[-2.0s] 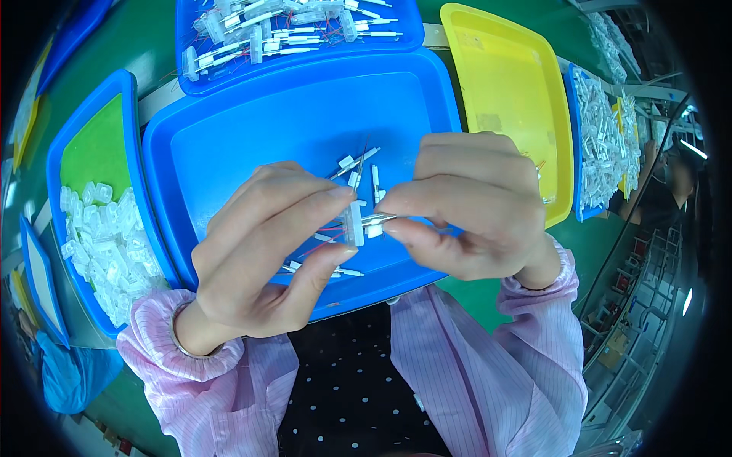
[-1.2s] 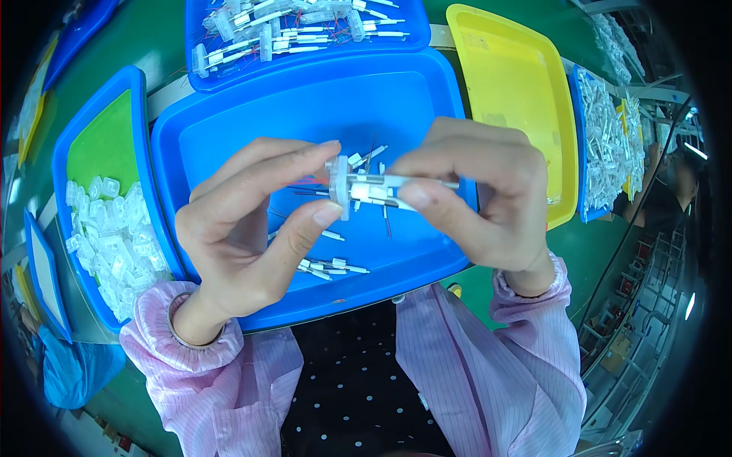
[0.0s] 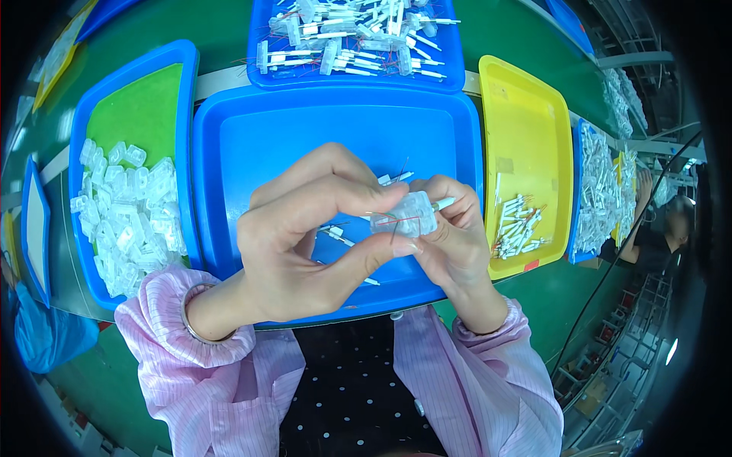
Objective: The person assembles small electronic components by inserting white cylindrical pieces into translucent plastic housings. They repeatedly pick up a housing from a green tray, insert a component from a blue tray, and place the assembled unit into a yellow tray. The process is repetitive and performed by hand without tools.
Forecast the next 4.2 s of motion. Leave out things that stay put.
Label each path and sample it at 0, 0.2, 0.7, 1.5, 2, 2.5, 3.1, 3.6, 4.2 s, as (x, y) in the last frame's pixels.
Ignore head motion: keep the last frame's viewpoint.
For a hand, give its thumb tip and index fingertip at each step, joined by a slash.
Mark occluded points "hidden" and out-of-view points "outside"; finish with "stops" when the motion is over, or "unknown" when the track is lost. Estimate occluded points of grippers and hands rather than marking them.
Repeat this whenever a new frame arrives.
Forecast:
translucent housing with two white pins: (412, 214) (408, 209) (396, 194) (438, 31) hidden hidden hidden hidden hidden
translucent plastic housing: hidden hidden hidden hidden hidden hidden (273, 159) (265, 174) (263, 189)
white cylindrical pin with wires: (353, 242) (353, 242) (353, 242) (353, 242) (353, 242) (296, 240) (381, 158) (349, 176) (344, 199)
left hand: (399, 249)/(404, 201) (393, 241)/(401, 194) (378, 228)/(396, 188) (228, 66)/(236, 15) (127, 160)/(136, 140) (129, 150)/(143, 127) (252, 166)/(280, 109) (238, 179)/(274, 124) (241, 195)/(275, 143)
right hand: (425, 219)/(412, 212) (416, 213)/(407, 208) (415, 209)/(416, 206) (449, 38)/(447, 43) (426, 76)/(430, 60) (339, 257)/(329, 248) (397, 161)/(385, 144) (383, 186)/(370, 169) (392, 209)/(370, 193)

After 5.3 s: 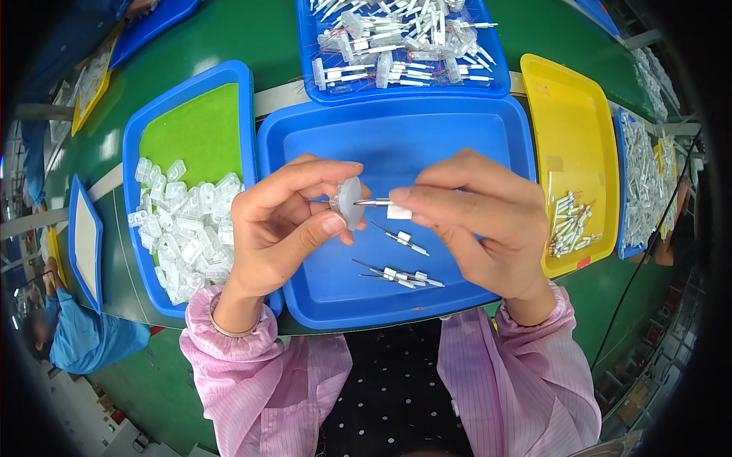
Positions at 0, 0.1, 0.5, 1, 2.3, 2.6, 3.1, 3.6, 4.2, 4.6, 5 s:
translucent plastic housing: (349, 203) (346, 201) (358, 208) (351, 214) (347, 188) (347, 194) (345, 196) (347, 199) (350, 207) stops
white cylindrical pin with wires: (396, 206) (401, 203) (389, 207) (377, 214) (383, 180) (389, 192) (397, 196) (399, 204) (404, 215) (403, 208) (409, 203)
white cylindrical pin with red wires: hidden hidden hidden hidden (454, 218) (440, 208) (423, 219) (416, 232) (392, 259) (417, 224) (412, 213)
left hand: (344, 215)/(350, 162) (341, 216)/(346, 160) (356, 224)/(362, 185) (353, 233)/(349, 200) (334, 204)/(357, 164) (337, 212)/(360, 170) (337, 213)/(357, 171) (339, 217)/(356, 176) (343, 227)/(360, 181) (346, 231)/(363, 184) (356, 229)/(356, 189)
right hand: (429, 211)/(410, 190) (428, 213)/(412, 186) (408, 207)/(405, 198) (406, 228)/(397, 208) (465, 226)/(472, 207) (441, 215)/(445, 199) (443, 243)/(432, 232) (431, 256)/(423, 245) (402, 285)/(397, 277) (406, 228)/(416, 210) (393, 222)/(394, 207)

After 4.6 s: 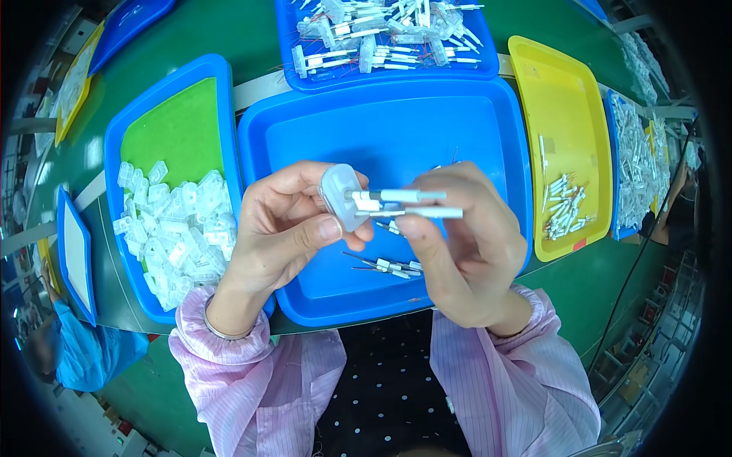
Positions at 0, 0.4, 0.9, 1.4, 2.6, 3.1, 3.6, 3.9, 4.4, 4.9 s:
translucent plastic housing: (342, 197) (343, 195) (349, 190) (420, 3) hidden hidden hidden hidden hidden hidden
white cylindrical pin with wires: (396, 197) (402, 190) (400, 189) outside hidden hidden hidden hidden hidden hidden
white cylindrical pin with red wires: (412, 213) (406, 201) (403, 198) outside hidden hidden hidden hidden hidden hidden
translucent plastic housing: hidden hidden hidden hidden (347, 194) (325, 194) (340, 201) (346, 211) (349, 217) (331, 166)
white cylindrical pin with wires: hidden hidden hidden (422, 206) (391, 199) (415, 189) (375, 210) (369, 208) (368, 216) (375, 162)
left hand: (336, 224)/(351, 173) (347, 221)/(344, 179) (356, 216)/(348, 173) (161, 166)/(157, 152) (352, 215)/(345, 152) (315, 208)/(330, 157) (340, 221)/(345, 167) (347, 231)/(349, 184) (360, 239)/(352, 196) (338, 187)/(329, 148)
right hand: (400, 217)/(411, 198) (386, 211)/(387, 195) (376, 207)/(384, 196) outside/(454, 6) (400, 213)/(405, 196) (423, 196)/(427, 175) (409, 214)/(409, 197) (387, 206)/(391, 201) (385, 221)/(382, 210) (546, 155)/(549, 148)

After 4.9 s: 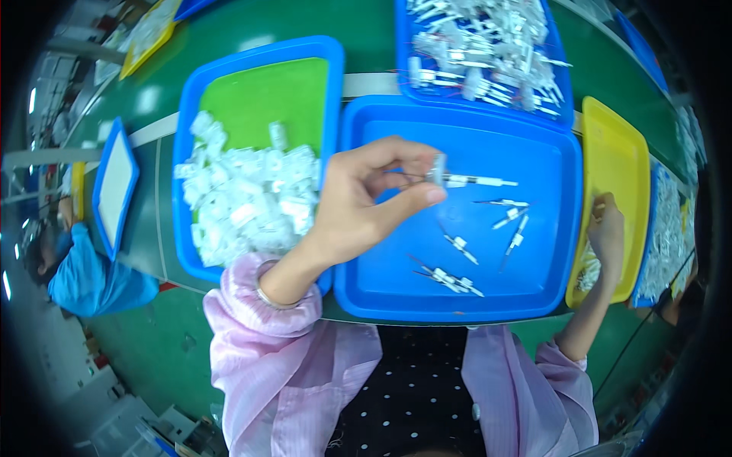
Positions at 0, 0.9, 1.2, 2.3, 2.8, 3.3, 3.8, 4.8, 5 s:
translucent plastic housing: (437, 174) (419, 168) (418, 170) (428, 182) (438, 180) hidden hidden hidden hidden
white cylindrical pin with wires: (477, 181) (452, 178) (458, 175) (476, 185) (488, 188) hidden hidden hidden hidden
white cylindrical pin with red wires: hidden (510, 198) (503, 207) (476, 204) (485, 203) hidden hidden hidden hidden
translucent plastic housing: hidden hidden hidden hidden hidden (279, 125) (365, 116) (424, 181) (419, 180)
white cylindrical pin with wires: (460, 244) (460, 244) (460, 244) (460, 244) (460, 244) (460, 244) (453, 238) (504, 202) (498, 206)
left hand: (439, 193)/(439, 157) (404, 172)/(422, 123) (410, 177)/(424, 127) (431, 203)/(428, 171) (428, 191)/(427, 145) (278, 120)/(262, 130) (354, 116)/(366, 100) (410, 180)/(436, 141) (403, 181)/(430, 141)
right hand: (593, 211)/(597, 205) (511, 208)/(516, 189) (508, 214)/(514, 197) (459, 203)/(461, 194) (468, 203)/(471, 190) (514, 6)/(523, 9) (473, 262)/(473, 256) (496, 206)/(502, 193) (493, 212)/(498, 199)

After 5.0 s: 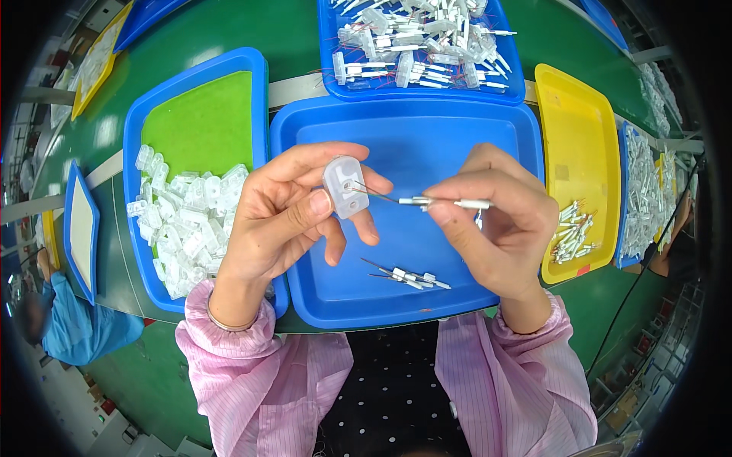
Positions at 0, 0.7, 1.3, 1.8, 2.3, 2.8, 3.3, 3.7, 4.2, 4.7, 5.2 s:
translucent plastic housing: (345, 187) (370, 205) (364, 215) (345, 188) (357, 180) (361, 188) (371, 193) (373, 196) (388, 126) hidden hidden
white cylindrical pin with wires: (438, 202) (414, 195) (393, 215) (391, 186) (391, 177) (409, 190) (425, 193) (427, 199) (432, 105) hidden hidden
white cylindrical pin with red wires: hidden hidden hidden hidden (541, 208) (451, 211) (435, 201) (424, 205) (447, 119) hidden hidden
left hand: (325, 192)/(354, 142) (361, 217)/(376, 174) (365, 236)/(365, 196) (347, 207)/(340, 164) (343, 189)/(364, 151) (350, 207)/(368, 160) (368, 216)/(378, 171) (375, 219)/(375, 183) (247, 126)/(236, 104) (163, 172)/(153, 164) (288, 154)/(285, 110)
right hand: (434, 208)/(436, 194) (423, 203)/(428, 191) (404, 227)/(406, 214) (557, 228)/(561, 232) (540, 216)/(547, 198) (456, 223)/(460, 204) (422, 218)/(426, 196) (406, 210)/(406, 201) (428, 130)/(432, 137) outside (467, 192)/(470, 189)

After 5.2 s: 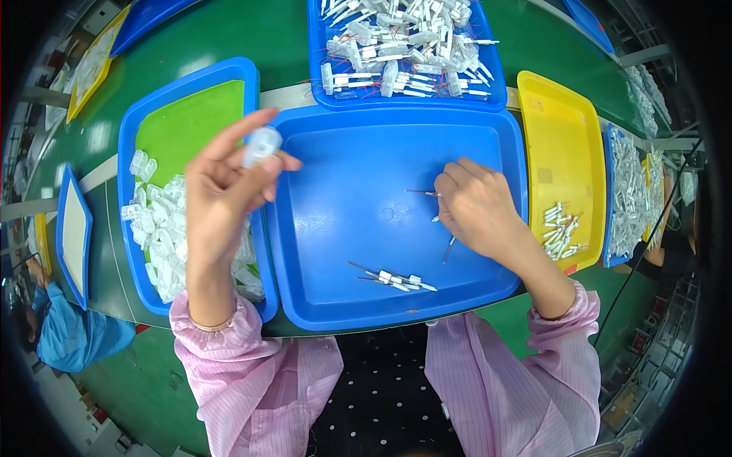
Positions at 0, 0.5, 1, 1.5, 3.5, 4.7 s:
translucent plastic housing: (262, 147) (295, 171) (337, 202) (337, 202) (342, 196) (342, 196)
white cylindrical pin with wires: (435, 194) (364, 206) (424, 192) (416, 213) (383, 197) (385, 199)
white cylindrical pin with red wires: hidden hidden hidden hidden (563, 195) (402, 220)
left hand: (277, 160)/(275, 119) (348, 211)/(376, 192) (323, 209)/(348, 164) (335, 214)/(347, 168) (340, 209)/(346, 176) (331, 205)/(353, 172)
right hand: (450, 197)/(452, 193) (371, 222)/(362, 205) (426, 198)/(426, 182) (407, 222)/(420, 205) (564, 194)/(564, 187) (422, 238)/(421, 221)

